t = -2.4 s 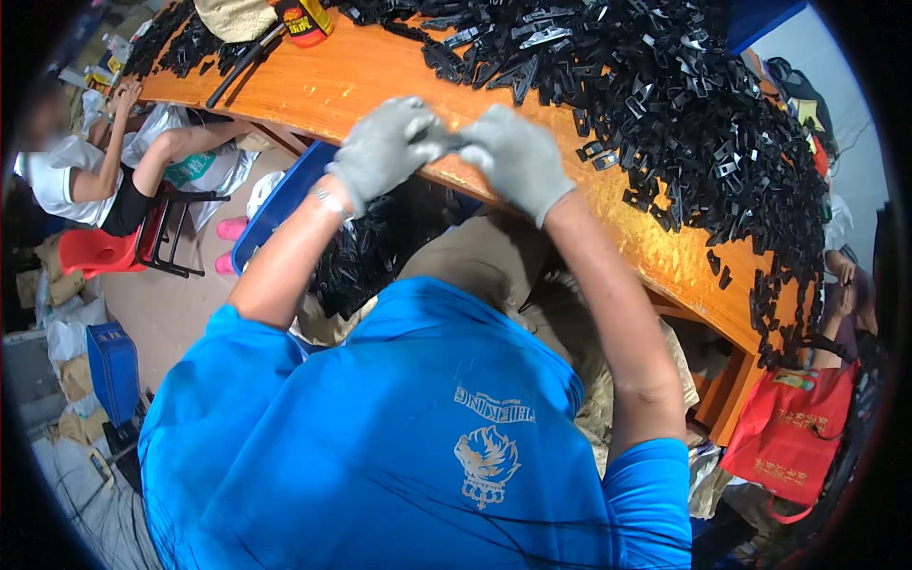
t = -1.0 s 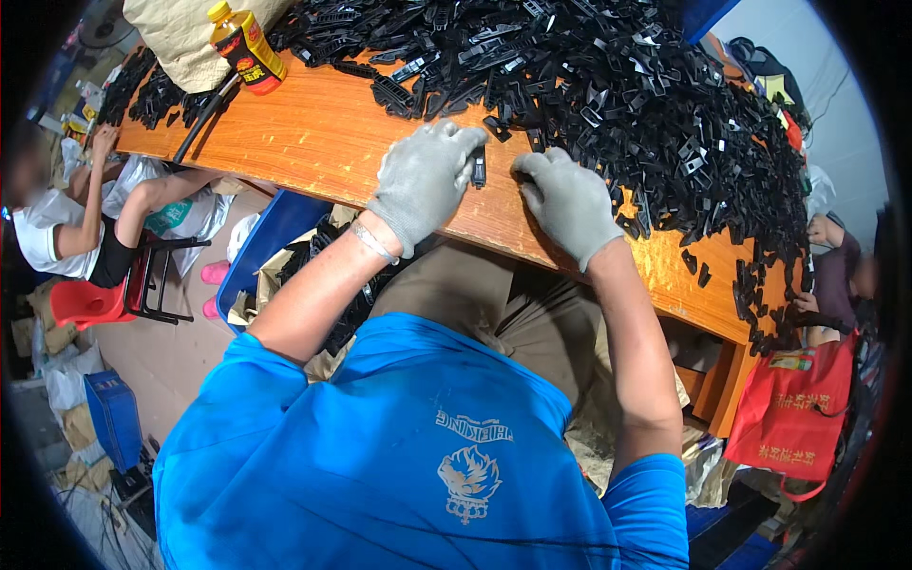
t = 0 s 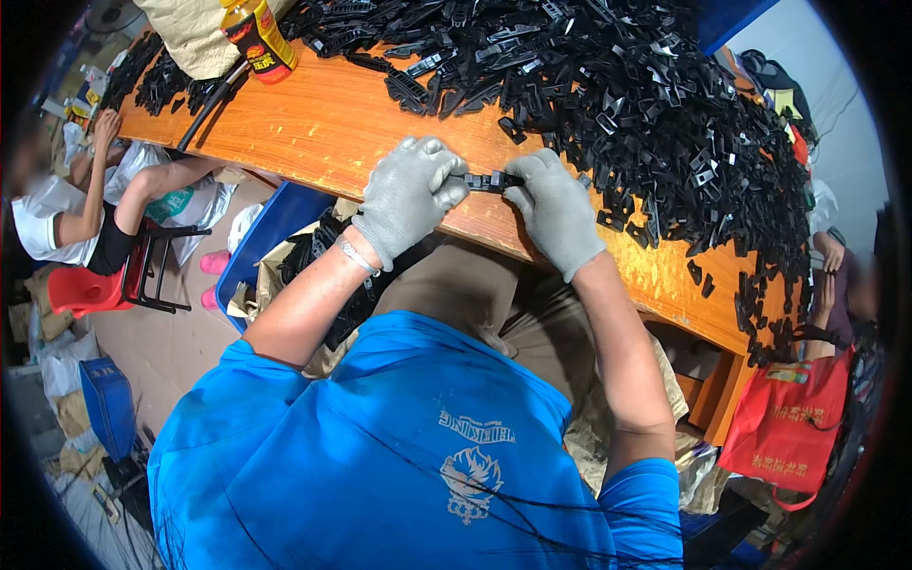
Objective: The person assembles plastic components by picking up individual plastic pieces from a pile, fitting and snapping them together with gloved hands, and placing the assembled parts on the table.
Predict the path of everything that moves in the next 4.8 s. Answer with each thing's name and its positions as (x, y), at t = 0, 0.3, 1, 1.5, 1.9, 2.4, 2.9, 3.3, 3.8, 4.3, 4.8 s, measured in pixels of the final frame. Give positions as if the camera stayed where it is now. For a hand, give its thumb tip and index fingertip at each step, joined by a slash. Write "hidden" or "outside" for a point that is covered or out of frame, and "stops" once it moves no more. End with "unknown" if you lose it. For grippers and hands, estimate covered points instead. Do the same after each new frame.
small black clip lever: (507, 181) (482, 179) hidden hidden hidden hidden hidden hidden hidden hidden hidden
small black clip lever: (512, 130) (512, 130) (503, 117) (517, 182) (503, 164) (470, 165) hidden hidden hidden hidden hidden
long black clip body: hidden hidden hidden (503, 129) (503, 129) (503, 129) (503, 129) (515, 141) (445, 155) (446, 166) (424, 176)
small black clip lever: hidden hidden hidden hidden hidden hidden (544, 152) (539, 149) (517, 180) (481, 166) (442, 177)
left hand: (459, 188)/(455, 176) (462, 186)/(456, 178) (472, 113)/(462, 107) (444, 162)/(442, 149) (445, 171)/(445, 158) (448, 176)/(449, 160) (462, 149)/(485, 129) (506, 146)/(506, 134) (431, 165)/(427, 145) (429, 175)/(426, 161) (408, 183)/(408, 166)
right hand: (508, 190)/(511, 175) (487, 187)/(486, 179) (507, 129)/(511, 127) (519, 188)/(522, 175) (508, 182)/(511, 169) (474, 175)/(477, 168) (553, 154)/(545, 146) (547, 153)/(550, 145) (511, 188)/(523, 178) (484, 178)/(486, 166) (447, 191)/(454, 181)

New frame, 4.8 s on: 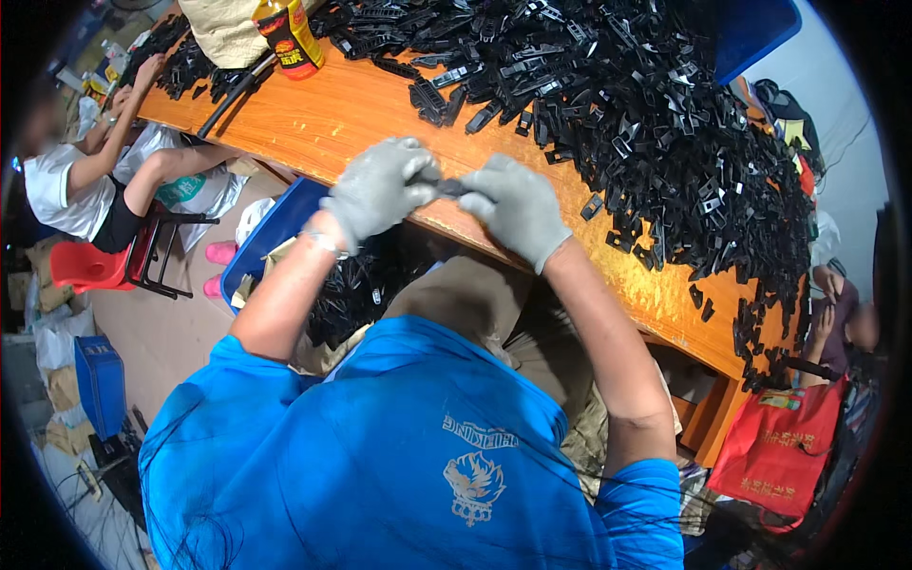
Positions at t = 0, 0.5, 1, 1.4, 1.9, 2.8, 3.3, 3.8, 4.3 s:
long black clip body: hidden (428, 111) (454, 129) (461, 138) (463, 167) hidden hidden hidden hidden
long black clip body: hidden hidden hidden (462, 108) (462, 108) (462, 108) (472, 123) (478, 180) (464, 173)
small black clip lever: hidden hidden hidden hidden hidden hidden hidden (516, 204) (499, 170)
left hand: (425, 192)/(426, 175) (409, 116)/(420, 92) (436, 131)/(440, 112) (447, 138)/(446, 122) (445, 177)/(446, 158) (358, 192)/(371, 169) (464, 113)/(468, 107) (475, 179)/(479, 167) (447, 188)/(443, 171)
right hand: (463, 202)/(470, 194) (526, 125)/(518, 118) (516, 174)/(510, 158) (527, 189)/(520, 178) (507, 196)/(510, 179) (485, 194)/(485, 183) (560, 168)/(553, 161) (530, 210)/(515, 195) (501, 180)/(502, 166)

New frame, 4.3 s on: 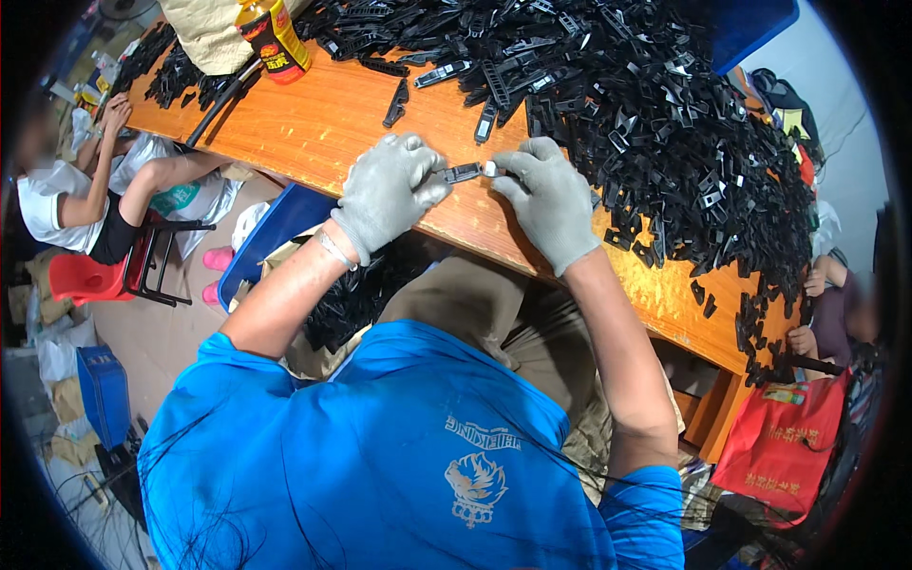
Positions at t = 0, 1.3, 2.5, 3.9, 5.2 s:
long black clip body: (396, 103) (398, 103) (464, 182) (480, 188) hidden
small black clip lever: hidden (596, 196) (531, 203) (481, 221) hidden
left hand: (441, 189)/(437, 172) (405, 123)/(401, 104) (442, 187)/(445, 174) (471, 209)/(472, 202) (466, 136)/(474, 110)
right hand: (496, 179)/(497, 165) (585, 200)/(591, 181) (544, 215)/(539, 202) (477, 228)/(480, 199) (556, 132)/(565, 124)

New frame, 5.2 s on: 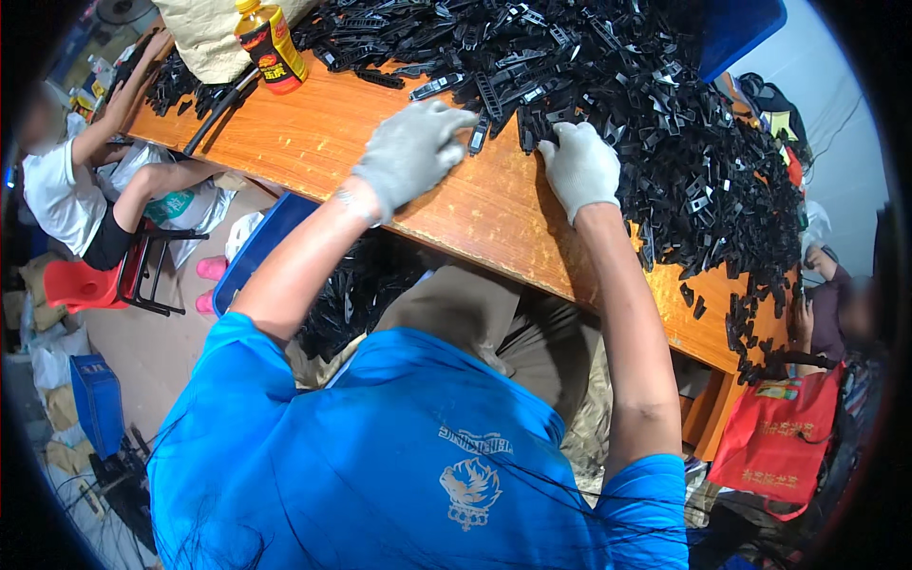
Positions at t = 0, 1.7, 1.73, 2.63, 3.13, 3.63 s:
long black clip body: (477, 135) (477, 135) (477, 135) (462, 181) (362, 219) hidden
small black clip lever: hidden (492, 209) (493, 210) (490, 177) (371, 228) hidden
left hand: (459, 147)/(467, 122) (471, 210)/(469, 196) (471, 210)/(469, 196) (443, 187)/(443, 174) (358, 193)/(370, 168) (484, 105)/(493, 99)
right hand: (546, 142)/(554, 134) (488, 218)/(489, 208) (489, 217)/(488, 209) (490, 186)/(491, 173) (474, 194)/(473, 181) (538, 151)/(546, 145)

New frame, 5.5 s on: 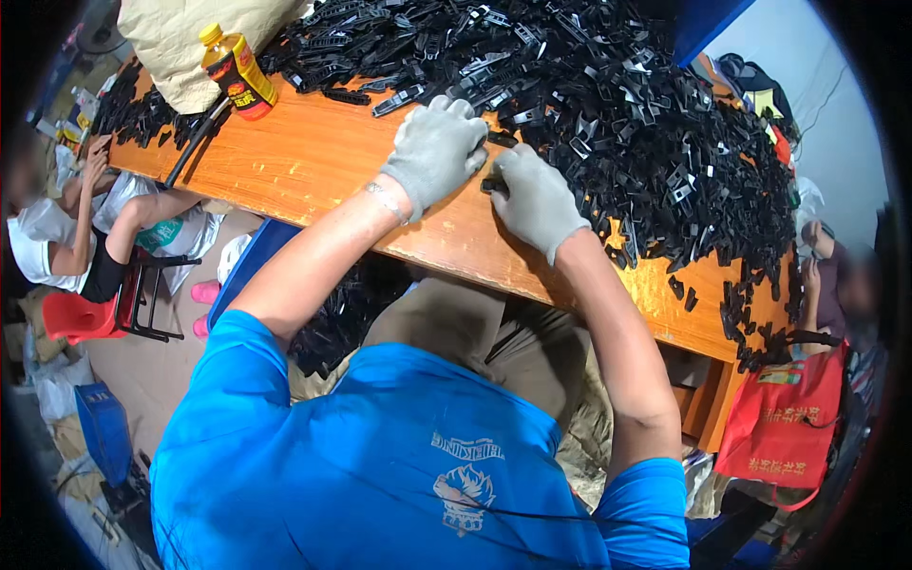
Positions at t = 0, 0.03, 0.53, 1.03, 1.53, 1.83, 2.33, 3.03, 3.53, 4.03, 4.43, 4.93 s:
long black clip body: (476, 148) (476, 153) (459, 189) (456, 192) (353, 239) hidden hidden hidden hidden hidden hidden hidden
small black clip lever: (493, 185) (494, 188) (506, 213) (481, 187) (367, 244) hidden hidden hidden hidden hidden hidden hidden
long black clip body: hidden hidden (473, 127) (473, 127) (473, 127) (478, 120) (488, 179) (468, 195) (364, 238) hidden hidden hidden
small black clip lever: hidden hidden hidden hidden hidden hidden hidden (497, 191) (376, 243) hidden hidden hidden
long black clip body: hidden hidden hidden hidden hidden hidden hidden hidden hidden (487, 116) (474, 171) (463, 176)
small black clip lever: hidden hidden hidden hidden hidden hidden (513, 145) (513, 145) (513, 145) (503, 138) (495, 185) (488, 172)
left hand: (480, 150)/(475, 142) (480, 155)/(473, 147) (439, 195)/(438, 181) (439, 198)/(434, 187) (346, 213)/(354, 197) (476, 134)/(462, 127) (463, 176)/(456, 174) (451, 204)/(448, 190) (348, 223)/(356, 214) (467, 125)/(463, 115) (454, 184)/(452, 172) (447, 183)/(443, 172)
right hand: (503, 183)/(501, 172) (502, 188)/(501, 176) (509, 217)/(516, 209) (487, 196)/(488, 183) (467, 186)/(469, 173) (511, 145)/(510, 143) (490, 210)/(490, 200) (494, 201)/(496, 189) (456, 213)/(461, 200) (500, 150)/(503, 134) (495, 194)/(500, 184) (497, 180)/(492, 172)

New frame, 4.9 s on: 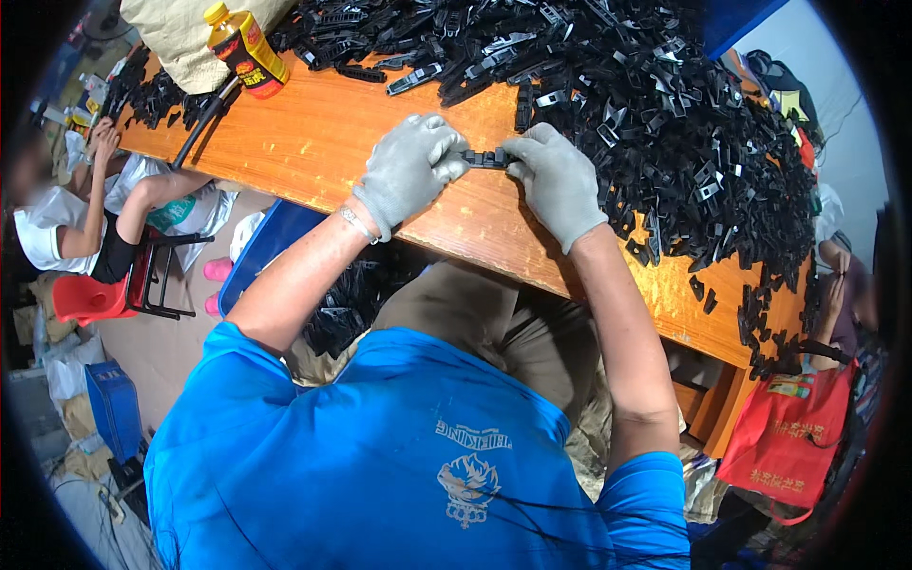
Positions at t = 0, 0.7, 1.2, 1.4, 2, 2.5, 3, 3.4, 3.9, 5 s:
long black clip body: (524, 107) (524, 107) (499, 132) (492, 147) (497, 164) (474, 155) (431, 185) hidden hidden hidden
small black clip lever: hidden hidden (523, 137) (518, 158) (543, 162) (500, 151) (445, 189) hidden hidden hidden
long black clip body: hidden hidden hidden hidden hidden hidden (559, 144) (559, 144) (511, 156) (485, 163)
small black clip lever: hidden hidden hidden hidden hidden hidden hidden hidden (526, 180) (496, 214)
left hand: (461, 167)/(457, 154) (420, 125)/(438, 107) (490, 125)/(496, 112) (460, 164)/(462, 151) (485, 172)/(490, 158) (457, 167)/(456, 150) (405, 189)/(407, 174) (529, 147)/(544, 128) (501, 168)/(494, 150) (481, 223)/(487, 201)
right hand: (515, 165)/(509, 156) (538, 136)/(536, 124) (525, 149)/(537, 137) (507, 177)/(527, 164) (535, 171)/(543, 159) (502, 161)/(502, 150) (462, 198)/(465, 185) (559, 185)/(572, 179) (537, 183)/(535, 180) (493, 228)/(498, 206)

